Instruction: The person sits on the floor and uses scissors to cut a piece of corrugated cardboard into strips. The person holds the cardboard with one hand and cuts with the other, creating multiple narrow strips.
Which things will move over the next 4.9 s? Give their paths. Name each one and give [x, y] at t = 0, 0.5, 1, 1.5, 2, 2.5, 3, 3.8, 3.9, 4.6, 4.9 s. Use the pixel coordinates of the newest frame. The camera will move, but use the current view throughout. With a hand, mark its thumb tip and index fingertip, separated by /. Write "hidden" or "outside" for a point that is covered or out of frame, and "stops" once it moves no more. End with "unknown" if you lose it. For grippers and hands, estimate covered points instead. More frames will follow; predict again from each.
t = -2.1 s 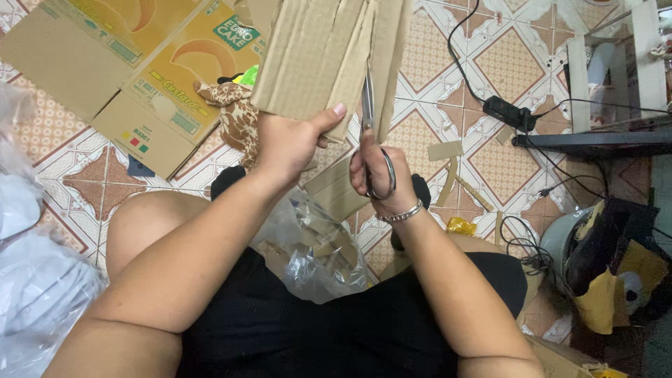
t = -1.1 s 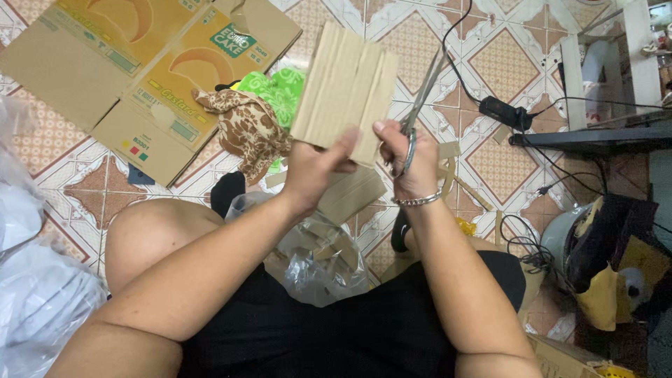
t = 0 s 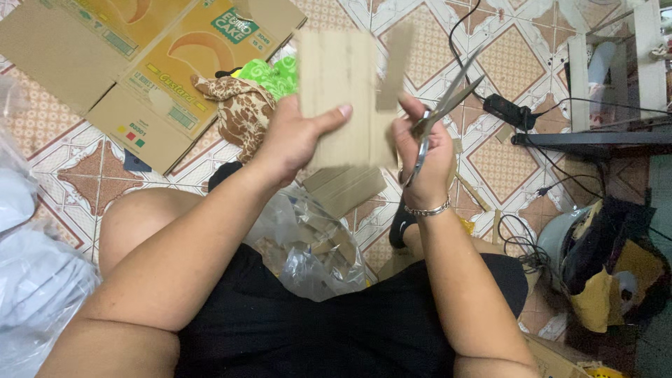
metal scissors: [428, 124] [373, 150] [373, 145] [371, 148] [374, 150] [368, 154] [430, 131] [451, 129] [451, 124] [404, 139] [351, 162]
plain corrugated cardboard piece: [340, 97] [302, 51] [310, 61] [310, 65] [319, 68] [315, 76] [308, 67] [342, 104] [342, 101] [292, 51] [306, 52]
left hand: [345, 109]/[343, 102] [308, 65]/[302, 56] [323, 77]/[319, 65] [321, 76]/[317, 63] [329, 90]/[319, 71] [315, 83]/[322, 74] [319, 93]/[311, 77] [344, 120]/[346, 104] [346, 121]/[349, 104] [285, 62]/[280, 52] [311, 67]/[304, 60]
right hand: [395, 123]/[398, 102] [366, 158]/[356, 177] [362, 149]/[359, 178] [358, 153]/[362, 185] [363, 151]/[361, 187] [349, 159]/[355, 179] [396, 122]/[390, 140] [387, 138]/[420, 146] [387, 141]/[418, 145] [384, 131]/[382, 152] [341, 173]/[346, 186]

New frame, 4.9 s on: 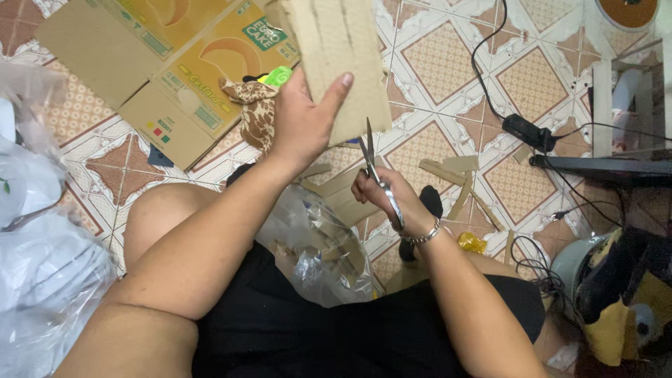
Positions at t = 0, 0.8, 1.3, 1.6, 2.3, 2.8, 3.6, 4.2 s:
plain corrugated cardboard piece: [342, 65] [352, 78] [351, 81] [350, 93] [342, 83] [339, 83] [358, 98] [363, 102]
left hand: [346, 80]/[338, 72] [358, 95]/[357, 87] [359, 99]/[360, 91] [353, 95]/[363, 98] [353, 99]/[354, 94] [350, 93]/[350, 87] [369, 119]/[368, 120] [372, 119]/[363, 119]
right hand: [364, 183]/[367, 195] [375, 169]/[374, 194] [366, 171]/[371, 200] [363, 174]/[370, 199] [381, 169]/[376, 202] [387, 167]/[378, 208] [366, 164]/[369, 193] [369, 159]/[359, 194]

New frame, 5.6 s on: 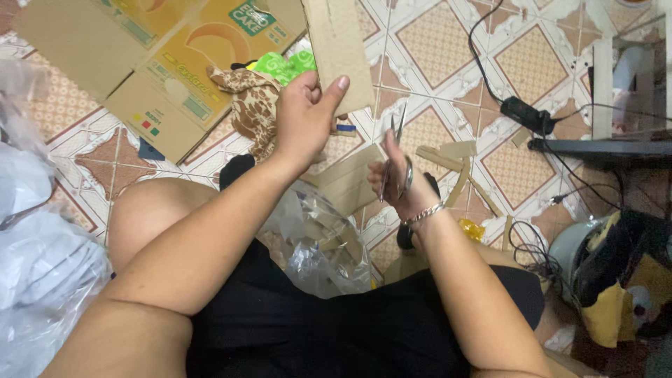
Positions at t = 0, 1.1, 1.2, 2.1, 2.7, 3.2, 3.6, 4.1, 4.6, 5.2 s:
metal scissors: [396, 152] [374, 153] [373, 153] [368, 163] [386, 158] [381, 155] [382, 157] [375, 155] [354, 169] [369, 180]
plain corrugated cardboard piece: [340, 50] [365, 62] [365, 62] [323, 51] [373, 79] [373, 77] [368, 77] [365, 79] [333, 105] [269, 62]
left hand: [344, 79]/[345, 87] [360, 102]/[341, 121] [359, 102]/[341, 120] [319, 59]/[311, 87] [367, 112]/[358, 134] [364, 112]/[354, 134] [364, 112]/[344, 134] [359, 113]/[339, 131] [332, 47]/[342, 54] outside
right hand: [395, 130]/[376, 151] [361, 155]/[358, 189] [359, 155]/[358, 192] [369, 163]/[358, 201] [382, 145]/[365, 185] [375, 151]/[359, 188] [366, 153]/[364, 189] [360, 157]/[363, 190] [339, 174]/[351, 205] [346, 176]/[350, 200]

